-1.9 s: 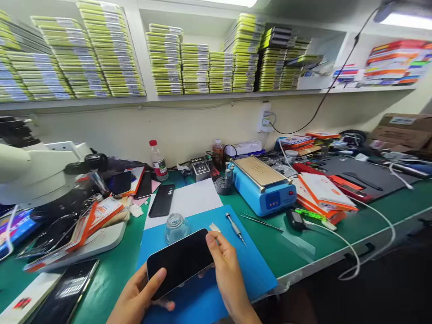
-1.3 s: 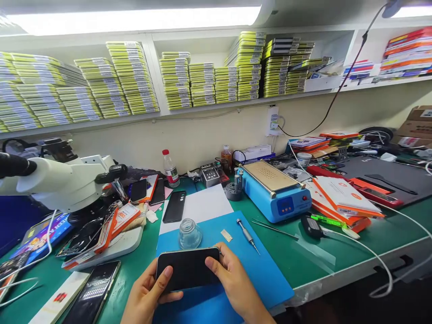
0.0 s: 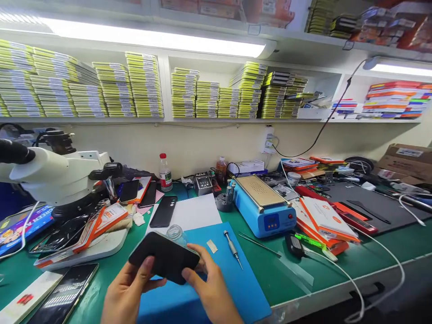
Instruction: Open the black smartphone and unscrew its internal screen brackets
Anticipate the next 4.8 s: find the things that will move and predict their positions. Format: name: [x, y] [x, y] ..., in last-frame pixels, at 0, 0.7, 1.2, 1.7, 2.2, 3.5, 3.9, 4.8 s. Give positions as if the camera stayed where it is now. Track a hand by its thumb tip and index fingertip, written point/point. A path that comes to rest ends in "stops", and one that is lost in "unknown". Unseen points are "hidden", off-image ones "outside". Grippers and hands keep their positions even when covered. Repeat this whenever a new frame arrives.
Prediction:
black smartphone with silver frame: [165, 257] [160, 278] [168, 274] [177, 276] [178, 280] [175, 267] [168, 275] [162, 285]
left hand: [156, 257]/[154, 256] [157, 279]/[144, 276] [161, 277]/[155, 273] [167, 293]/[170, 252] [167, 292]/[173, 257] [163, 268]/[164, 274] [168, 271]/[157, 244] [151, 276]/[135, 293]
right hand: [183, 268]/[184, 246] [174, 278]/[180, 248] [178, 264]/[180, 250] [188, 259]/[184, 258] [194, 256]/[190, 253] [185, 268]/[178, 259] [182, 275]/[173, 267] [181, 275]/[179, 280]

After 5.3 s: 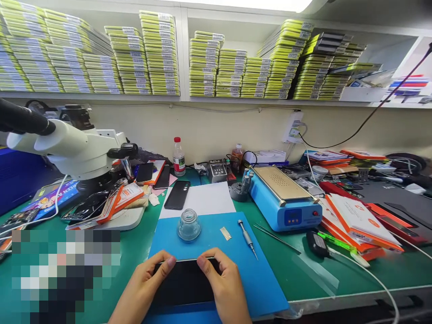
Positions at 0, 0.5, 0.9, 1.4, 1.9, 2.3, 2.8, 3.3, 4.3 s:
black smartphone with silver frame: [186, 281] [193, 257] [196, 270] [193, 265] [193, 261] [191, 263] [191, 274] [186, 273] [187, 277]
thin metal razor blade: [225, 233] [225, 233] [225, 233] [225, 233] [225, 233] [221, 233] [212, 237] [172, 249] [172, 255]
left hand: [174, 254]/[174, 269] [187, 257]/[184, 234] [188, 262]/[192, 245] [180, 255]/[193, 246] [185, 247]/[196, 244] [174, 282]/[177, 248] [174, 300]/[176, 248] [178, 299]/[176, 242] [173, 294]/[176, 239]
right hand: [200, 253]/[198, 264] [211, 249]/[199, 243] [208, 252]/[202, 258] [221, 246]/[207, 257] [227, 232]/[227, 230] [226, 234]/[224, 230] [213, 234]/[212, 238] [178, 247]/[170, 252] [177, 251]/[174, 254]

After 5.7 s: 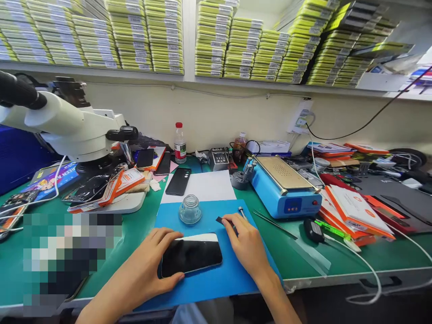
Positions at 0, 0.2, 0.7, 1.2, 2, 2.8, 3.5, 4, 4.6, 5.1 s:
black smartphone with silver frame: [191, 254] [182, 262] [196, 265] [218, 273] [192, 254] [193, 254] [195, 258] [192, 258] [187, 258] [194, 247]
thin metal razor blade: [221, 221] [219, 225] [217, 225] [224, 220] [200, 234] [201, 234] [241, 233] [271, 232] stops
left hand: [175, 269]/[184, 239] [172, 272]/[177, 243] [197, 274]/[193, 245] [220, 319]/[234, 259] [205, 273]/[190, 236] [208, 274]/[193, 235] [200, 270]/[222, 256] unknown
right hand: [227, 220]/[221, 223] [225, 224]/[220, 227] [224, 224]/[220, 228] [229, 222]/[224, 225] [204, 229]/[201, 234] [202, 227]/[200, 235] [262, 231]/[260, 220] [219, 234]/[210, 231] [220, 235]/[211, 228] [222, 231]/[214, 225]

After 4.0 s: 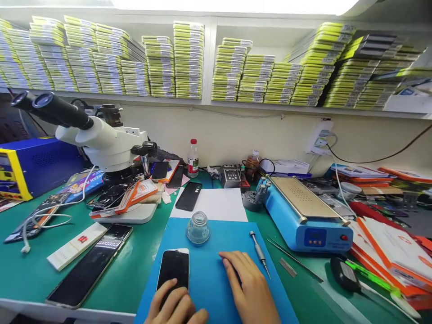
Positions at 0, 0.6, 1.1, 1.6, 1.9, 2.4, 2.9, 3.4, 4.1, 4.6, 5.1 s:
black smartphone with silver frame: [195, 285] [191, 284] [198, 272] [196, 273] [194, 269] [194, 272] [198, 269] stops
silver precision screwdriver: [259, 252] [259, 252] [259, 252] [259, 252] [255, 245] [260, 240] [222, 243] [219, 243] [218, 245] [217, 243] [227, 243]
right hand: [226, 260]/[216, 255] [227, 262]/[217, 251] [230, 257]/[221, 249] [235, 254]/[230, 241] [255, 244]/[252, 233] [249, 234]/[252, 230] [217, 248]/[222, 227] [215, 248]/[218, 227] [217, 252]/[215, 230] [214, 250]/[219, 226] [221, 247]/[228, 226]

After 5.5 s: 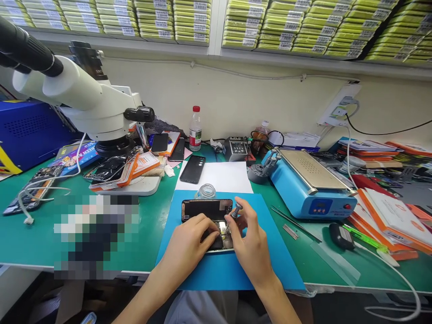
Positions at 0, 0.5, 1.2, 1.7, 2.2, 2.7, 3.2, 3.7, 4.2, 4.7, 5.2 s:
silver precision screwdriver: [234, 214] [233, 218] [238, 213] [232, 207] [230, 206] [229, 206] [226, 207] [228, 206] [229, 206] [237, 210] [235, 206]
left hand: [215, 231]/[216, 235] [214, 227]/[216, 231] [217, 226]/[220, 231] [213, 225]/[216, 230] [213, 224]/[216, 230] [212, 224]/[215, 230] [212, 224]/[216, 229] [213, 223]/[216, 229] [214, 222]/[216, 228] [215, 225]/[217, 230] [212, 222]/[216, 229]
right hand: [228, 218]/[235, 199] [240, 220]/[235, 199] [235, 217]/[242, 196] [229, 211]/[234, 192] [225, 213]/[230, 193] [226, 213]/[230, 193] [224, 213]/[227, 194] [232, 213]/[230, 191] [228, 213]/[232, 192] [233, 214]/[241, 194] [231, 211]/[237, 192]

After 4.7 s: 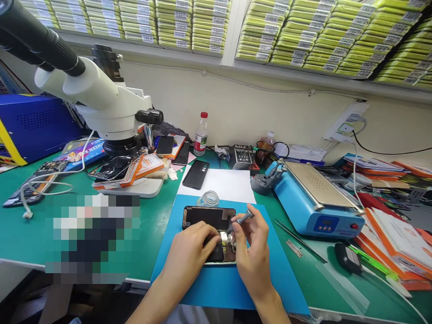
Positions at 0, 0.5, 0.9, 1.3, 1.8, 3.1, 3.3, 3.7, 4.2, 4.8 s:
black smartphone with silver frame: [210, 244] [210, 243] [209, 243] [210, 244] [209, 244] [223, 254] [223, 254] [223, 254] [223, 254] [204, 246]
silver precision screwdriver: [241, 221] [238, 217] [238, 216] [234, 217] [237, 218] [298, 238] [298, 239] [302, 241] [303, 232] [215, 216]
left hand: [216, 235]/[218, 241] [214, 232]/[217, 239] [214, 233]/[217, 239] [214, 233]/[217, 239] [212, 230]/[215, 241] [258, 239]/[254, 244] [257, 241]/[256, 246] [249, 236]/[254, 246] [225, 228]/[224, 230] [188, 235]/[194, 236]
right hand: [236, 225]/[245, 205] [234, 222]/[241, 203] [234, 221]/[240, 202] [230, 221]/[236, 202] [239, 224]/[241, 204] [301, 231]/[306, 221] [304, 233]/[309, 224] [307, 234]/[311, 226] [301, 229]/[312, 216] [208, 225]/[215, 202]

